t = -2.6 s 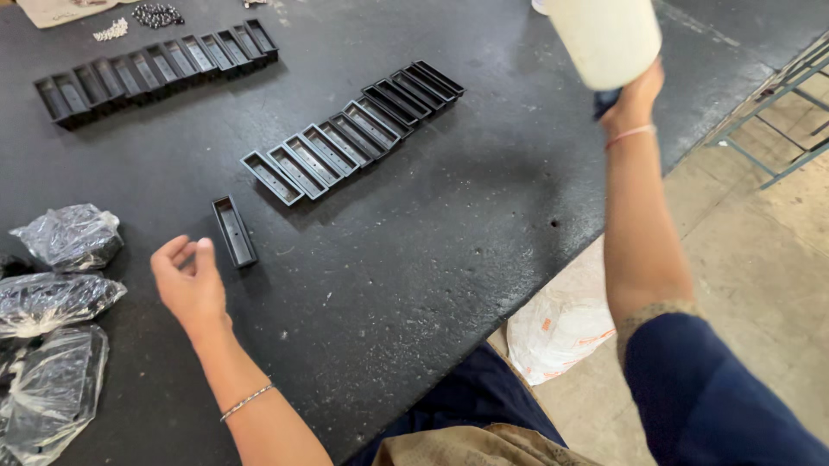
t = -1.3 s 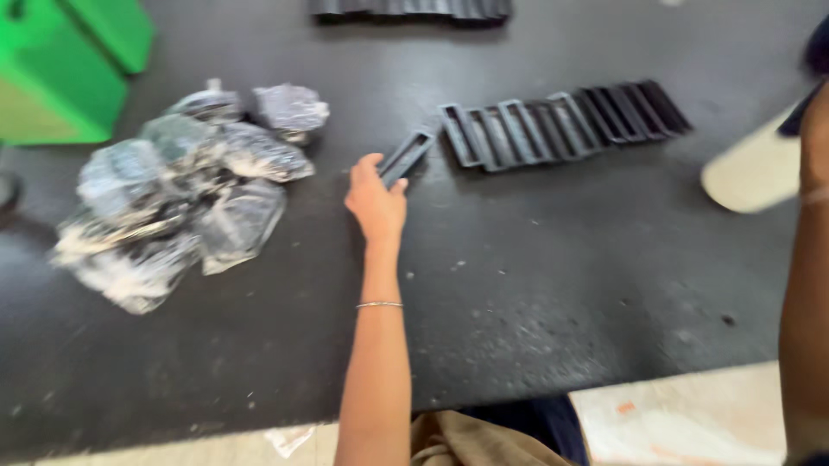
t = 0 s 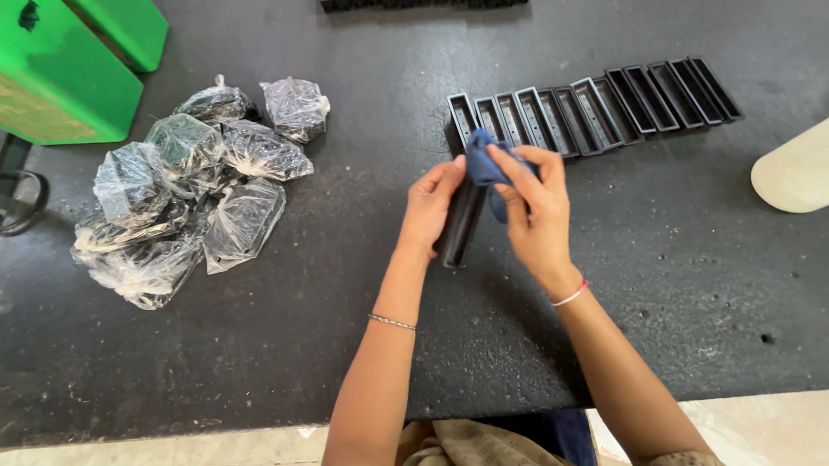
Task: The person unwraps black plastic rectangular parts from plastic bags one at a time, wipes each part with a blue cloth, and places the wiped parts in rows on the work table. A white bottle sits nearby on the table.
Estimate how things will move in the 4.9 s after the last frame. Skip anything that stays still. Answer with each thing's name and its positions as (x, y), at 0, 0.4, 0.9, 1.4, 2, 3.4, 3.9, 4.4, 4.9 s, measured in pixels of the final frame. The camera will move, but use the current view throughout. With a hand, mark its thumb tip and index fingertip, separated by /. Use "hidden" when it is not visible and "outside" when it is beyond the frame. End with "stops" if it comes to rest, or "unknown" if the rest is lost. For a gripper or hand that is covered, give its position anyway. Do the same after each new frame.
blue cloth: (494, 166) (409, 250) (467, 189) (451, 216) (445, 210) (545, 166) (526, 163) (448, 225) (484, 213)
black rectangular plastic part: (461, 217) (423, 193) (469, 231) (417, 192) (437, 199) (450, 194) (468, 200) (467, 193) (422, 185)
left hand: (458, 163)/(471, 174) (410, 149)/(422, 162) (465, 170)/(474, 166) (396, 146)/(420, 149) (416, 147)/(434, 154) (430, 154)/(440, 148) (458, 161)/(477, 164) (453, 164)/(465, 158) (412, 145)/(439, 155)
right hand: (502, 185)/(496, 153) (452, 260)/(414, 249) (499, 211)/(466, 194) (477, 224)/(454, 210) (477, 223)/(444, 208) (560, 151)/(538, 145) (534, 165)/(538, 143) (490, 224)/(462, 217) (505, 214)/(491, 199)

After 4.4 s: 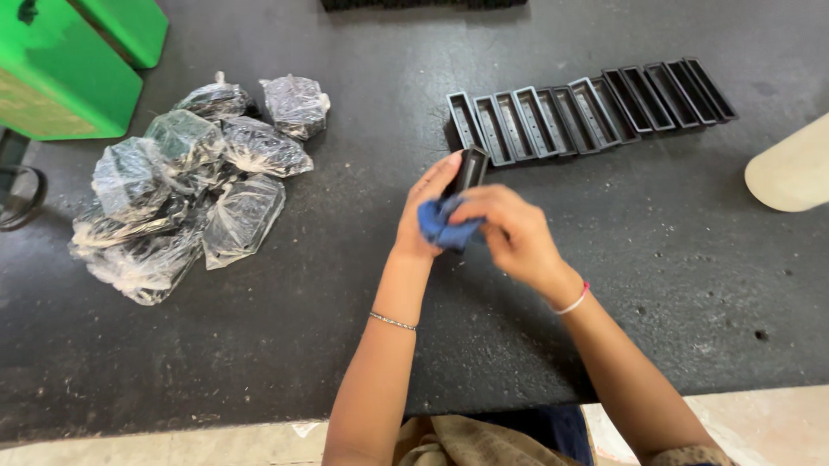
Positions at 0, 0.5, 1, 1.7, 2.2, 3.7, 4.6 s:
blue cloth: (447, 223) (482, 211) (482, 184) (423, 259) (503, 177) (508, 176) (494, 218)
black rectangular plastic part: (465, 192) (421, 184) (455, 223) (418, 179) (410, 178) (469, 195) (389, 163)
left hand: (451, 163)/(464, 157) (412, 144)/(438, 154) (462, 178)/(476, 174) (400, 148)/(417, 145) (392, 143)/(417, 149) (465, 158)/(475, 146) (367, 154)/(387, 149)
right hand: (489, 222)/(461, 214) (504, 213)/(489, 197) (528, 190)/(502, 176) (455, 259)/(431, 250) (508, 176)/(506, 155) (510, 174)/(512, 144) (490, 212)/(477, 192)

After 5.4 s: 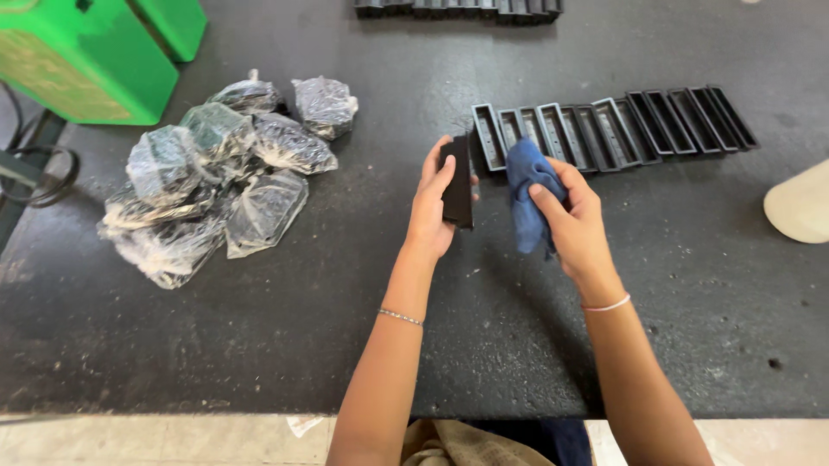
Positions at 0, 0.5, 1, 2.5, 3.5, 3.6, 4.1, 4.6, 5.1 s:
blue cloth: (531, 194) (515, 172) (452, 238) (459, 201) (502, 191) (497, 193) (521, 192) (503, 186) (441, 285)
black rectangular plastic part: (457, 181) (498, 217) (411, 171) (431, 178) (458, 178) (469, 181) (431, 179) (481, 228) (443, 195)
left hand: (451, 158)/(451, 137) (480, 170)/(501, 151) (381, 146)/(400, 121) (393, 166)/(431, 152) (468, 190)/(480, 165) (466, 190)/(477, 163) (414, 147)/(432, 143) (482, 179)/(498, 174) (433, 159)/(449, 151)
right hand: (533, 187)/(535, 161) (520, 194)/(519, 160) (490, 246)/(458, 232) (485, 227)/(467, 199) (510, 195)/(513, 162) (505, 198)/(506, 164) (525, 187)/(525, 162) (527, 197)/(510, 175) (479, 276)/(446, 273)

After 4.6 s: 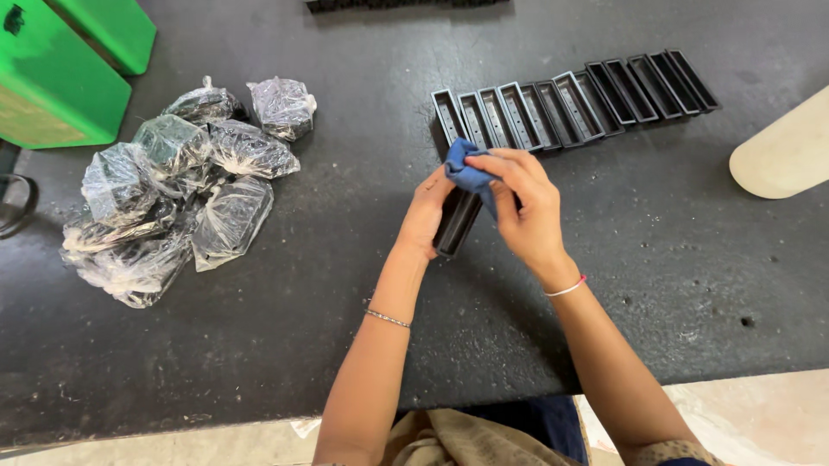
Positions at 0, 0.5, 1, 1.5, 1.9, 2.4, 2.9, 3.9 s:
blue cloth: (471, 171) (420, 277) (460, 189) (419, 253) (542, 149) (588, 125) (589, 124) (576, 134)
black rectangular plastic part: (459, 215) (418, 185) (438, 193) (389, 170) (383, 167) (382, 180) (383, 170) (368, 157)
left hand: (454, 166)/(471, 159) (404, 150)/(420, 141) (428, 153)/(447, 142) (378, 142)/(397, 136) (372, 142)/(392, 140) (370, 146)/(398, 124) (362, 139)/(383, 140) (370, 151)/(341, 132)
right hand: (496, 180)/(477, 159) (457, 264)/(423, 264) (485, 194)/(463, 177) (457, 247)/(423, 240) (543, 147)/(549, 121) (587, 123)/(598, 97) (589, 123)/(600, 98) (578, 129)/(586, 108)

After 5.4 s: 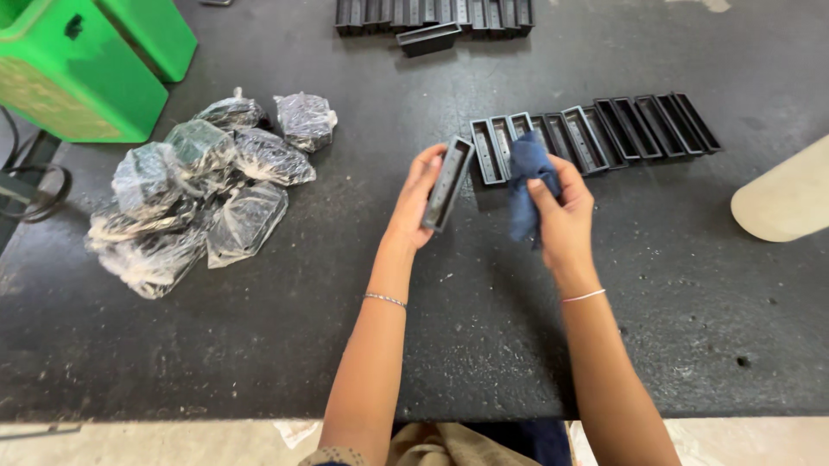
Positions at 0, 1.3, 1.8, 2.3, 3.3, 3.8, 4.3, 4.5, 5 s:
blue cloth: (528, 184) (504, 180) (459, 224) (460, 226) (508, 175) (493, 187) (492, 186) (503, 175) (446, 194)
black rectangular plastic part: (447, 185) (474, 212) (425, 174) (419, 171) (464, 188) (452, 186) (456, 188) (427, 177) (399, 178)
left hand: (435, 160)/(446, 148) (474, 170)/(491, 158) (405, 156)/(406, 143) (403, 157)/(397, 139) (484, 166)/(477, 159) (466, 166)/(463, 158) (458, 159)/(463, 155) (397, 148)/(421, 158) (361, 166)/(388, 169)
right hand: (533, 178)/(539, 156) (522, 196)/(506, 174) (466, 221)/(463, 202) (465, 219)/(462, 201) (516, 173)/(524, 150) (489, 199)/(495, 157) (493, 188)/(492, 162) (499, 188)/(506, 159) (453, 222)/(453, 191)

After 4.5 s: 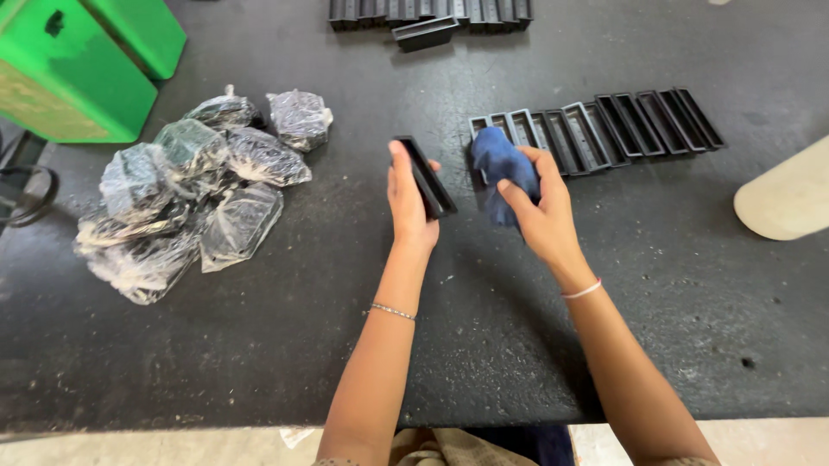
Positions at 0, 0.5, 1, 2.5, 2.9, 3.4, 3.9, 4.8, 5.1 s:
blue cloth: (503, 172) (445, 193) (454, 206) (513, 163) (510, 161) (506, 156) (457, 152) (484, 176) (426, 269)
black rectangular plastic part: (425, 176) (398, 178) (405, 177) (465, 197) (483, 214) (476, 216) (424, 208) (474, 220) (425, 188)
left hand: (394, 146)/(418, 156) (358, 164)/(385, 167) (372, 163)/(380, 157) (436, 166)/(464, 164) (470, 176)/(478, 176) (464, 179)/(466, 174) (412, 176)/(422, 176) (454, 166)/(482, 163) (405, 147)/(438, 160)
right hand: (499, 186)/(505, 156) (452, 221)/(451, 189) (457, 224)/(456, 205) (511, 173)/(522, 156) (508, 174)/(519, 162) (501, 179)/(512, 160) (449, 177)/(461, 157) (502, 198)/(494, 171) (469, 267)/(437, 256)

